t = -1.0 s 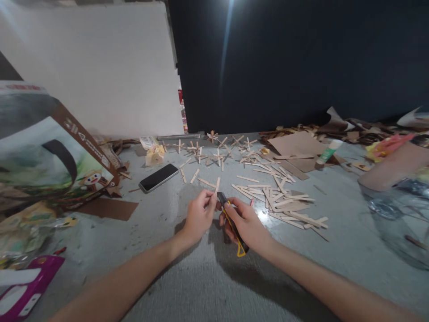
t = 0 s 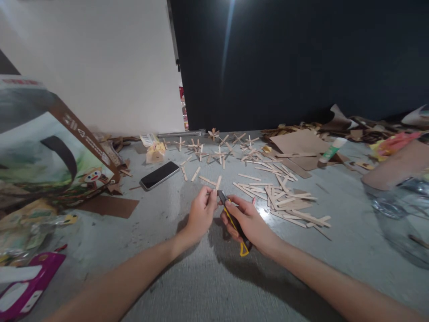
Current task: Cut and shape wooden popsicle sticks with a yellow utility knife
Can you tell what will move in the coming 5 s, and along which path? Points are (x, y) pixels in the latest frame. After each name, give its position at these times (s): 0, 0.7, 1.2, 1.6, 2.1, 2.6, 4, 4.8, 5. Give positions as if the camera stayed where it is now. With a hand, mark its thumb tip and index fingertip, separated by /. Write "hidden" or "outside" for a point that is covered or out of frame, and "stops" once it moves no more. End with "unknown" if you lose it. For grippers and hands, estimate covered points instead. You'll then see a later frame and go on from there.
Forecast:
yellow and black utility knife: (234, 222) (237, 221) (235, 220) (237, 222) (242, 220) (248, 196) (252, 195) (239, 206) (237, 211)
wooden popsicle stick: (217, 188) (216, 187) (217, 187) (217, 186) (218, 186) (227, 193) (229, 196) (213, 186) (214, 187)
left hand: (219, 189)/(215, 200) (217, 187)/(215, 199) (219, 193)/(216, 200) (219, 192)/(217, 200) (219, 192)/(216, 199) (226, 199)/(226, 203) (224, 200)/(227, 209) (215, 190)/(214, 202) (216, 192)/(216, 203)
right hand: (222, 201)/(224, 208) (224, 200)/(225, 207) (223, 201)/(223, 208) (223, 201)/(225, 208) (231, 199)/(226, 201) (226, 196)/(234, 190) (234, 186)/(245, 201) (229, 191)/(233, 195) (227, 197)/(228, 205)

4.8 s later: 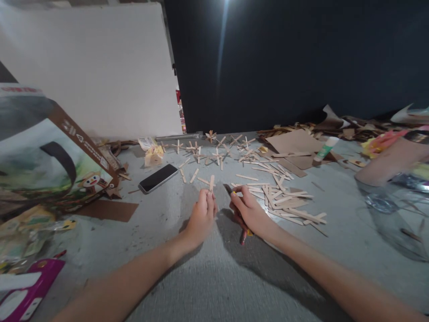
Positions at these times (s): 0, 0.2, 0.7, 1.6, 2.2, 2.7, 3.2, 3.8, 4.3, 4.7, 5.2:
yellow and black utility knife: (237, 206) (235, 211) (233, 214) (234, 217) (234, 222) (233, 219) (232, 221) (233, 221) (234, 220) stops
right hand: (227, 192)/(231, 196) (225, 197)/(226, 205) (222, 203)/(224, 211) (220, 204)/(222, 213) (220, 203)/(224, 213) (219, 207)/(223, 215) (218, 205)/(222, 213) (218, 202)/(222, 211) (219, 201)/(223, 209) stops

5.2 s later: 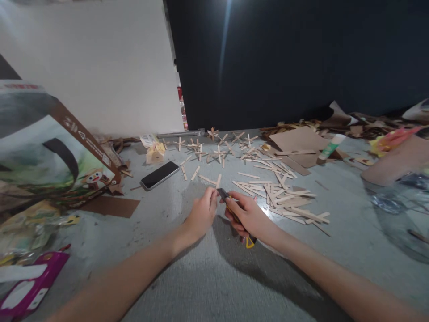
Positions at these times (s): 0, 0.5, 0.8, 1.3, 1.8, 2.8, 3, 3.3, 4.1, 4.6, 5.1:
right hand: (220, 198)/(222, 204) (221, 199)/(224, 206) (223, 198)/(223, 204) (223, 198)/(224, 206) (220, 200)/(228, 209) (223, 209)/(221, 213) (224, 209)/(221, 212) (224, 207)/(224, 214) (221, 202)/(225, 210) stops

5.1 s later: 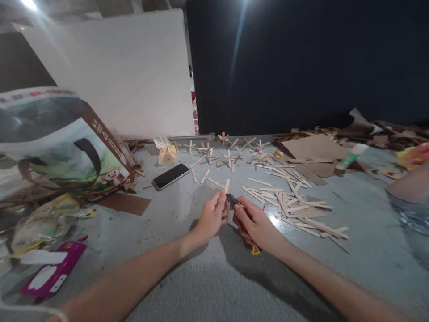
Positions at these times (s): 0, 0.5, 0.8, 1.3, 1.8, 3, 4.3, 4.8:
yellow and black utility knife: (243, 219) (245, 220) (246, 218) (247, 216) (248, 215) (250, 215) (248, 213) (255, 209)
left hand: (229, 192)/(225, 206) (231, 192)/(227, 206) (231, 192)/(227, 206) (231, 192)/(227, 207) (231, 192)/(227, 207) (232, 193)/(227, 208) (233, 195)/(230, 209) (237, 202)/(232, 214)
right hand: (229, 206)/(236, 215) (229, 206)/(239, 216) (229, 206)/(241, 215) (229, 206)/(242, 215) (231, 207)/(243, 215) (232, 207)/(245, 214) (233, 202)/(245, 212) (239, 206)/(251, 214)

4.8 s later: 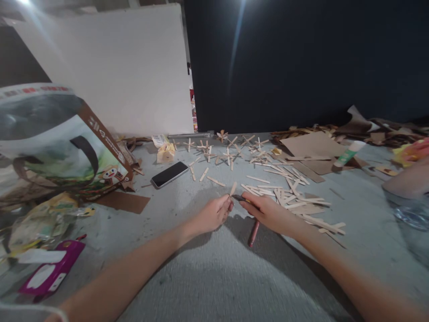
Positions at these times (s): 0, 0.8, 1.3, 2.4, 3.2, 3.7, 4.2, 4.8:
yellow and black utility knife: (253, 207) (255, 215) (254, 216) (254, 212) (254, 218) (254, 213) (254, 219) (255, 219)
left hand: (236, 199)/(231, 212) (235, 197)/(231, 210) (233, 195)/(230, 208) (238, 202)/(231, 210) (241, 205)/(231, 210) (238, 207)/(228, 183) (236, 208)/(231, 185) (237, 207)/(231, 185)
right hand: (238, 204)/(250, 211) (236, 199)/(245, 210) (235, 198)/(243, 211) (234, 203)/(246, 211) (232, 200)/(241, 211) (235, 204)/(246, 212) (230, 203)/(241, 212) (232, 201)/(242, 212)

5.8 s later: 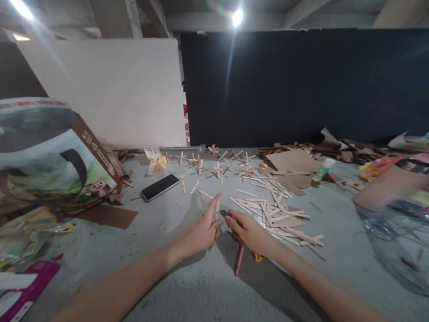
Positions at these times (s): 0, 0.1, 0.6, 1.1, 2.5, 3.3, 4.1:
yellow and black utility knife: (241, 232) (240, 231) (240, 227) (233, 228) (235, 227) (238, 226) (237, 221)
wooden popsicle stick: (217, 209) (216, 209) (209, 201) (211, 207) stops
left hand: (224, 222)/(217, 197) (224, 220)/(216, 196) (220, 210)/(212, 190) (218, 214)/(214, 194) (221, 219)/(217, 194) stops
right hand: (221, 220)/(231, 228) (222, 218)/(232, 227) (227, 209)/(230, 218) (223, 216)/(220, 216) (224, 219)/(225, 229) (225, 218)/(231, 230) (234, 221)/(223, 217)

